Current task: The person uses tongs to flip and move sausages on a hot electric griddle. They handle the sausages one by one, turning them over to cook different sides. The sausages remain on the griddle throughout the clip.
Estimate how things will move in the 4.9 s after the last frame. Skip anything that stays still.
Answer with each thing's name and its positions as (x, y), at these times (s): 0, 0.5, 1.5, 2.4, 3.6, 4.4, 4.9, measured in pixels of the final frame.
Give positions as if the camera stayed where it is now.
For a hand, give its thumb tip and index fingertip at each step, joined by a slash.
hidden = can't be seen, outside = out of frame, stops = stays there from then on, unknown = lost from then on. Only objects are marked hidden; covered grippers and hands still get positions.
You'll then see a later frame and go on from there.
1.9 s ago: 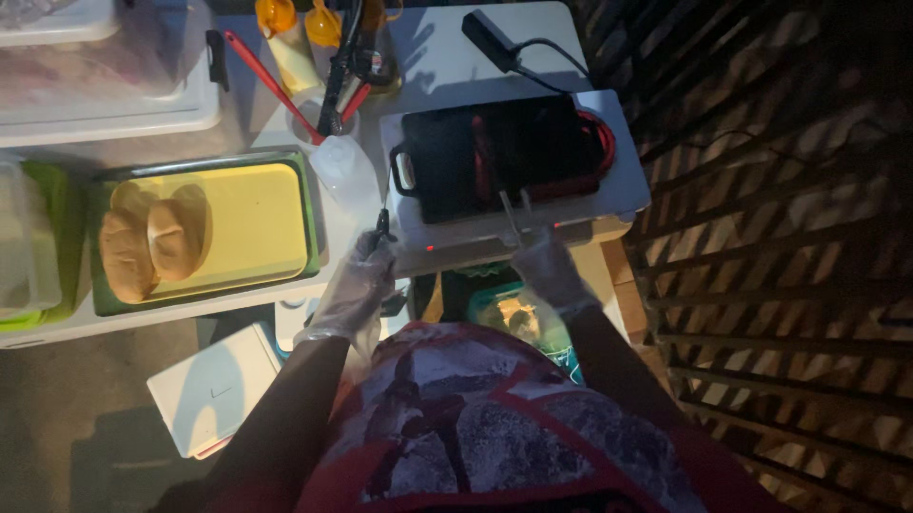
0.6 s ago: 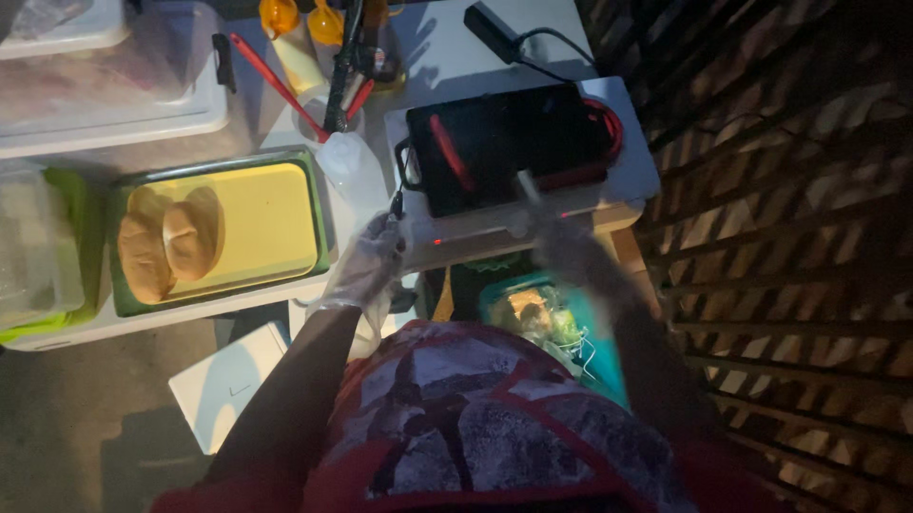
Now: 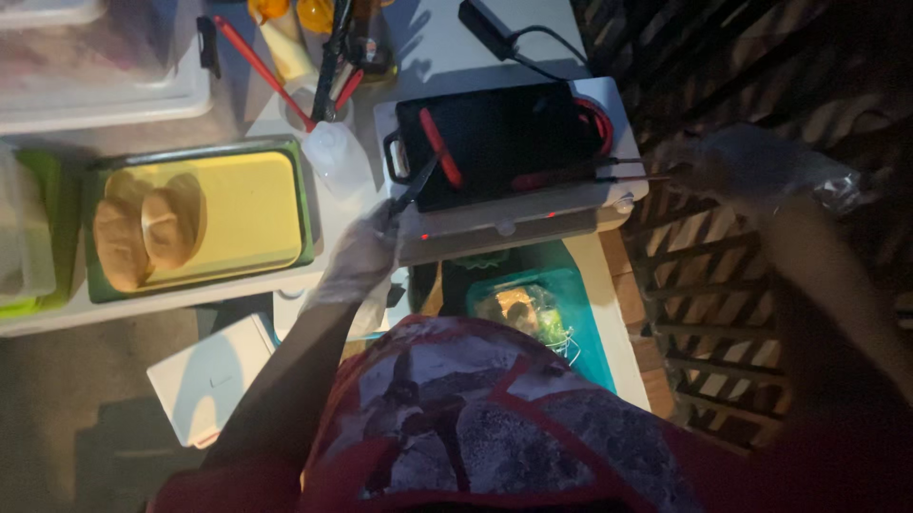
metal tongs with black tips: (613, 170) (586, 174) (546, 176) (567, 177) (507, 223) (504, 229) (522, 232)
black knife: (414, 187) (421, 182) (427, 224) (416, 202) (412, 190) (401, 181) (416, 180)
red sausage: (545, 180) (512, 184) (476, 193) (486, 164) (464, 163) stops
left hand: (396, 218)/(398, 200) (412, 196)/(408, 189) (419, 243)/(416, 223) (413, 220)/(402, 214) (404, 208)/(396, 199) (395, 204)/(389, 195) (402, 193)/(396, 195)
right hand: (689, 189)/(660, 176) (649, 183)/(623, 171) (605, 185)/(595, 165) (617, 197)/(621, 183) (519, 272)/(533, 234) (546, 283)/(508, 273) (547, 290)/(521, 285)

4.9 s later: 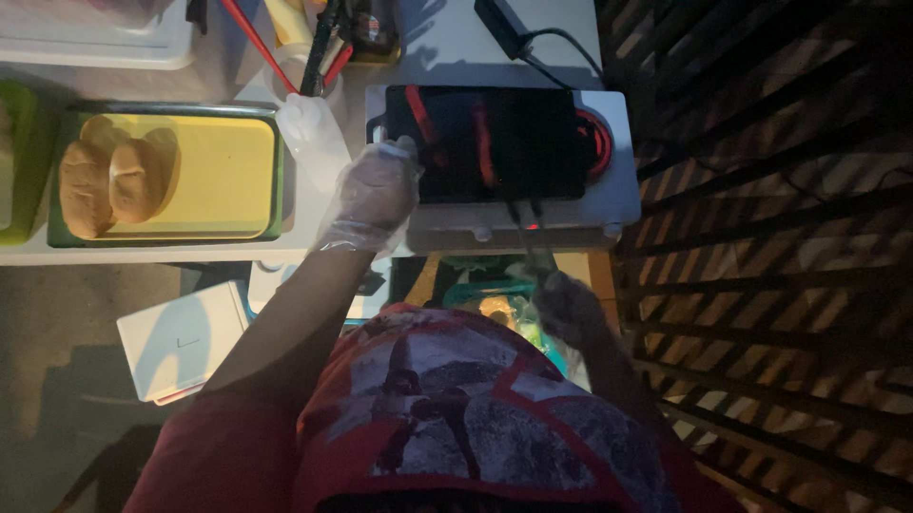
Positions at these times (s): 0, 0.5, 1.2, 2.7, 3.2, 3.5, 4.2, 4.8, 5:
metal tongs with black tips: (526, 218) (515, 205) (512, 202) (634, 197) (639, 194) (603, 181) (612, 185) (529, 186) (507, 181)
black knife: (428, 151) hidden hidden hidden hidden (443, 95) (438, 106) (418, 115) (395, 132)
red sausage: (484, 143) (486, 137) (482, 137) (498, 132) (498, 132) (498, 132) (498, 132) (500, 128) (494, 123)
left hand: (413, 163)/(405, 164) (443, 130)/(433, 116) (448, 130)/(462, 119) (458, 87)/(451, 75) (467, 99)/(447, 78) (447, 110)/(437, 85) (441, 119)/(427, 96) (397, 132)/(384, 128) (373, 139)/(366, 143)
right hand: (545, 279)/(519, 271) (524, 259)/(541, 231) (521, 251)/(533, 226) (590, 241)/(606, 233) (604, 214)/(624, 212) (601, 218)/(628, 209) (607, 218)/(629, 211) (528, 246)/(544, 209) (514, 235)/(531, 200)

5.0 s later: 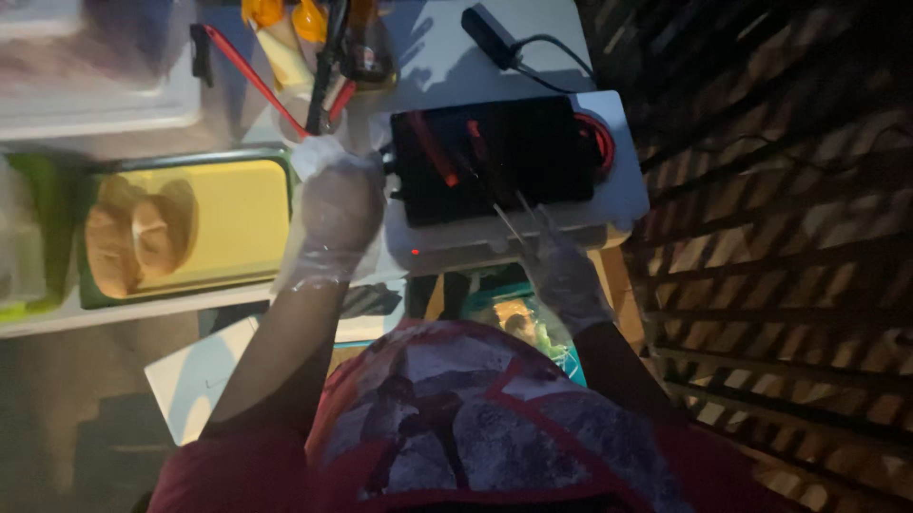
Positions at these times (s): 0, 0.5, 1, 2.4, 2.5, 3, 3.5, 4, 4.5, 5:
metal tongs with black tips: (506, 201) (472, 187) (462, 199) (448, 196) (458, 193) (455, 192) (463, 191) (452, 204) (449, 198) (434, 214)
black knife: (395, 167) (380, 181) (384, 192) (356, 201) (357, 203) (360, 200) (376, 203) (400, 233) (380, 228) (384, 214)
red sausage: (434, 150) (441, 145) (428, 166) (418, 158) (420, 159) (423, 157) (419, 170) (418, 166) (414, 163) (404, 171)
red sausage: (482, 154) (455, 164) stops
left hand: (375, 176)/(370, 180) (357, 193)/(355, 197) (365, 204)/(359, 206) (338, 215)/(331, 219) (338, 216)/(330, 220) (343, 216)/(336, 220) (365, 218)/(354, 218) (395, 265)/(399, 270) (381, 257)/(390, 265) (385, 237)/(393, 244)
right hand: (519, 251)/(532, 217) (487, 235)/(500, 195) (474, 247)/(485, 225) (462, 239)/(461, 214) (464, 240)/(464, 216) (464, 238)/(470, 205) (477, 244)/(482, 233) (472, 256)/(481, 228) (473, 244)/(467, 248) (470, 248)/(435, 259)

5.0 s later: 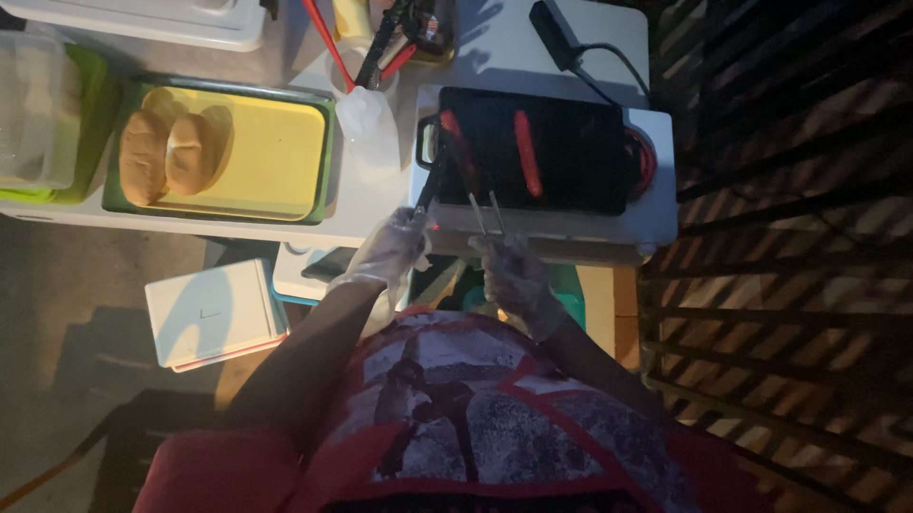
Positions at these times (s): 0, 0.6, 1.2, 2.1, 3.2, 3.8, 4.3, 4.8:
metal tongs with black tips: (481, 198) (530, 193) (521, 190) (506, 182) (530, 186) (546, 196) (549, 216) (536, 213)
black knife: (429, 188) (438, 186) (446, 188) (429, 186) (434, 185) (431, 190) (449, 168) (475, 144)
red sausage: (459, 148) (467, 152) (489, 145) (484, 139) (491, 164) stops
red sausage: (526, 152) (527, 147) (530, 151) (530, 151) (509, 142) stops
left hand: (427, 212)/(431, 221) (442, 198)/(437, 209) (453, 200)/(447, 194) (428, 204)/(428, 206) (432, 203)/(433, 206) (430, 202)/(433, 205) (435, 194)/(436, 183) (474, 160)/(456, 145)
right hand: (510, 240)/(472, 244) (522, 245)/(529, 213) (523, 244)/(528, 226) (510, 238)/(519, 214) (529, 239)/(525, 236) (567, 239)/(545, 240) (558, 276)/(570, 255) (542, 268)/(550, 249)

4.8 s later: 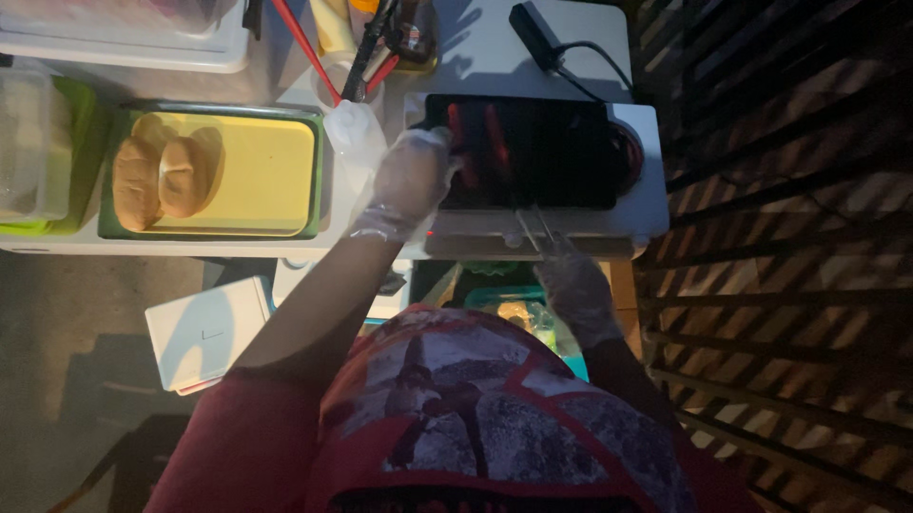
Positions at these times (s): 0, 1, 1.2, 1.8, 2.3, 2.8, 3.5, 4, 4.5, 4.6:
metal tongs with black tips: (526, 211) (524, 213) (523, 213) (522, 212) (517, 202) (509, 202) stops
red sausage: (499, 145) (488, 144) (490, 145) (491, 147) (491, 151) (491, 153) (481, 165) (488, 174) hidden hidden
left hand: (462, 162)/(443, 148) (458, 150)/(456, 142) (456, 158)/(457, 152) (468, 153)/(464, 144) (471, 145)/(464, 139) (473, 143)/(465, 137) (473, 146)/(462, 134) (452, 173)/(463, 142) (465, 156)/(468, 117) (477, 135)/(472, 115)
right hand: (537, 265)/(543, 246) (533, 267)/(550, 233) (535, 269)/(554, 236) (534, 266)/(553, 232) (531, 260)/(530, 242) (511, 259)/(511, 239) (508, 245)/(514, 239) (508, 245)/(520, 244) (509, 247)/(526, 238) (510, 249)/(525, 236)

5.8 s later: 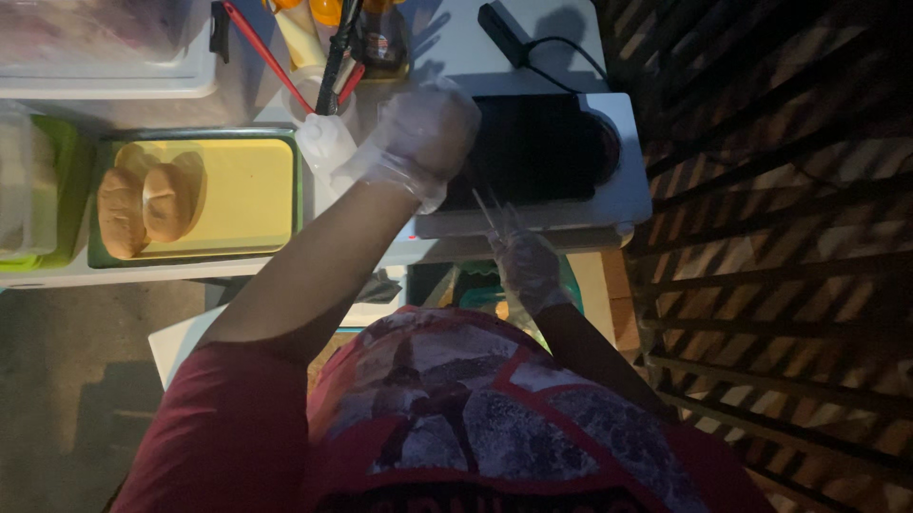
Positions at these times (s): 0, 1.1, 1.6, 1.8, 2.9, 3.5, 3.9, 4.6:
metal tongs with black tips: (486, 194) (487, 187) (526, 188) (528, 180) (531, 173) (566, 170) (536, 173) (495, 177)
black knife: hidden (446, 120) (412, 145) (402, 144) (406, 170) (409, 165) (411, 183) (414, 168)
red sausage: (429, 150) (429, 150) (429, 150) (429, 150) (503, 128) (514, 125) (487, 128) (421, 133)
red sausage: hidden (458, 139) (508, 142) (513, 132) (526, 133) (533, 133) (506, 135) (454, 142)
left hand: (434, 159)/(438, 123) (433, 121)/(417, 116) (390, 156)/(390, 148) (385, 187)/(393, 193) (392, 221)/(398, 218) (393, 214)/(398, 217) (415, 189)/(423, 179) (408, 191)/(412, 176)
right hand: (489, 234)/(503, 210) (492, 237)/(489, 225) (547, 228)/(516, 228) (552, 225)/(523, 221) (544, 234)/(541, 224) (564, 222)/(568, 212) (546, 230)/(538, 217) (509, 236)/(502, 217)

